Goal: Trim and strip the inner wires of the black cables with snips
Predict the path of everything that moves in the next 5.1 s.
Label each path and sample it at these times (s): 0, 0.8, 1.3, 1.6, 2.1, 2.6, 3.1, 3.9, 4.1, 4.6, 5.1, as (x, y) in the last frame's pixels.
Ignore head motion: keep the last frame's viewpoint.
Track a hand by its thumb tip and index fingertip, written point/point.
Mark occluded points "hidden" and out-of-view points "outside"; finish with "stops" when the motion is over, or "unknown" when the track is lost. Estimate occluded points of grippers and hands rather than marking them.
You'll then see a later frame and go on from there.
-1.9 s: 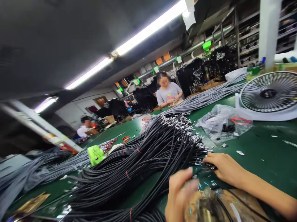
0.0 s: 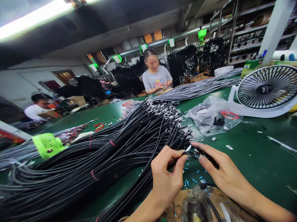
black thread snips: (207, 157) (209, 162) (216, 155) (218, 161) (210, 189) (213, 158) (212, 166) (215, 168) (210, 162) (213, 169) (213, 169)
black cable: (173, 164) (178, 168) (181, 171) (182, 168) (192, 171) (182, 164) (183, 168) (185, 164) (185, 166) (180, 169) (179, 170)
left hand: (184, 156)/(185, 159) (185, 159)/(189, 160) (188, 162)/(191, 168) (191, 161)/(194, 167) (192, 167)/(194, 180) (192, 158)/(192, 171) (192, 164)/(197, 167) (193, 162)/(196, 160) (192, 167)/(198, 170) (184, 172)/(198, 184) (184, 173)/(200, 179)
right hand: (197, 159)/(191, 147) (195, 158)/(188, 153) (195, 157)/(195, 159) (198, 161)/(202, 166) (204, 172)/(204, 177) (204, 157)/(196, 154) (204, 163)/(197, 162) (200, 166)/(200, 169) (197, 161)/(200, 172) (198, 167)/(189, 163) (198, 166)/(189, 164)

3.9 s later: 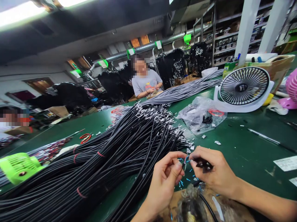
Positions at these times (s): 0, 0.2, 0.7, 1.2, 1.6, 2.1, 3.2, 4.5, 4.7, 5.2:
black thread snips: (203, 164) (199, 159) (201, 165) (201, 165) (202, 163) (203, 165) (202, 162) (213, 171) (207, 201) (211, 172)
black cable: (176, 165) (176, 166) (171, 170) (170, 171) (170, 170) (173, 177) (177, 176) (171, 172) stops
left hand: (183, 161)/(187, 158) (182, 166)/(188, 168) (175, 172)/(188, 181) (176, 173)/(190, 176) (176, 165)/(179, 167) (180, 166)/(179, 182) (189, 168)/(186, 187) (183, 163)/(183, 178) (182, 160)/(182, 175) (182, 162)/(184, 173)
right hand: (190, 164)/(190, 167) (187, 160)/(190, 169) (188, 165)/(179, 163) (188, 164)/(179, 164) (188, 162)/(181, 158) (189, 163)/(183, 165) (190, 162)/(194, 166) (196, 163)/(191, 162) (194, 179)/(186, 175) (196, 163)/(190, 156)

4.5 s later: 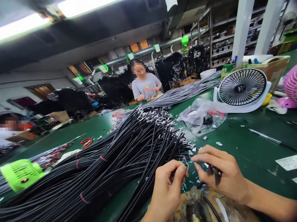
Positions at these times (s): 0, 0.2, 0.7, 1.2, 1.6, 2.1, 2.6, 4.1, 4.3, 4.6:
black thread snips: (215, 172) (211, 202) (213, 173) (206, 152) (209, 159) (206, 163) (205, 162) (203, 161) (202, 165) (205, 167)
black cable: (174, 174) (172, 171) (172, 173) (182, 182) (184, 180) (180, 175) (176, 171) (170, 171) (169, 171) (171, 173)
left hand: (186, 165)/(186, 180) (184, 162)/(185, 177) (184, 164)/(187, 175) (188, 174)/(189, 191) (189, 171)/(183, 193) (192, 168)/(193, 184) (190, 168)/(188, 168) (181, 165)/(177, 175) (180, 165)/(175, 176) (180, 167)/(177, 177)
right hand: (199, 165)/(193, 163) (197, 181)/(189, 177) (198, 165)/(192, 158) (197, 169)/(200, 173) (196, 173)/(194, 174) (194, 163)/(193, 169) (192, 165)/(189, 158) (192, 163)/(185, 152) (190, 166)/(182, 161) (190, 164)/(181, 167)

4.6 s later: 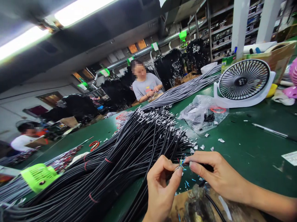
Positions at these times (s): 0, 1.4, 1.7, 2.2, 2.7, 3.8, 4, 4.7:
black thread snips: (204, 166) (204, 165) (205, 166) (207, 166) (206, 155) (225, 122) (207, 150) (206, 152)
black cable: (170, 173) (169, 174) (169, 175) (170, 175) (175, 177) (174, 172) (173, 176) (174, 176)
left hand: (180, 166)/(176, 177) (181, 165)/(178, 170) (180, 167)/(178, 175) (180, 166)/(182, 171) (186, 171)/(185, 177) (185, 165)/(185, 174) (184, 164)/(183, 172) (181, 167)/(184, 174)
right hand: (189, 164)/(180, 166) (189, 164)/(182, 161) (189, 163)/(182, 165) (191, 161)/(183, 162) (189, 161)/(192, 164) (207, 127)/(208, 138) (193, 153)/(195, 159) (191, 162)/(191, 166)

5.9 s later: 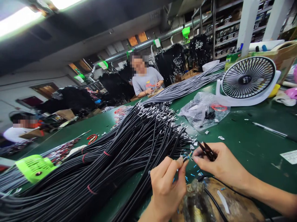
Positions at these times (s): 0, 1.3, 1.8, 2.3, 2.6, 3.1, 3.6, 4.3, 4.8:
black thread snips: (207, 152) (197, 158) (202, 151) (211, 148) (205, 164) (208, 153) (208, 154) (214, 149) (209, 178)
black cable: hidden hidden (149, 164) (183, 155) (180, 160) (174, 161) (175, 161) (182, 167) (185, 171)
left hand: (181, 162)/(185, 168) outside (152, 163)/(152, 158) (192, 152)/(195, 151) (187, 153)/(191, 152) (185, 155)/(188, 154) (187, 153)/(190, 159) (189, 159)/(194, 159) (201, 163)/(195, 183)
right hand: (193, 157)/(194, 162) (195, 160)/(185, 157) (201, 153)/(190, 149) (198, 147)/(197, 149) (200, 156)/(190, 153) (196, 151)/(188, 148) (194, 152)/(188, 153) (197, 153)/(201, 158) (205, 167)/(202, 169)

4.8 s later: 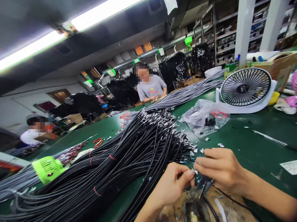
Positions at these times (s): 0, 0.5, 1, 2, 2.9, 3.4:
black thread snips: (205, 184) (206, 160) (211, 162) (211, 164) (205, 153) (205, 155)
black cable: (183, 176) (176, 167) (179, 166) (181, 172) (180, 170) (179, 169)
left hand: (198, 169)/(192, 188) (187, 158)/(189, 171) (190, 160)/(191, 166) (191, 166)/(196, 175) (187, 165)/(187, 173) (188, 167)/(184, 150)
right hand: (201, 173)/(199, 175) (193, 160)/(189, 159) (193, 159)/(195, 166) (198, 164)/(193, 165) (191, 161)/(192, 165) (189, 164)/(200, 169)

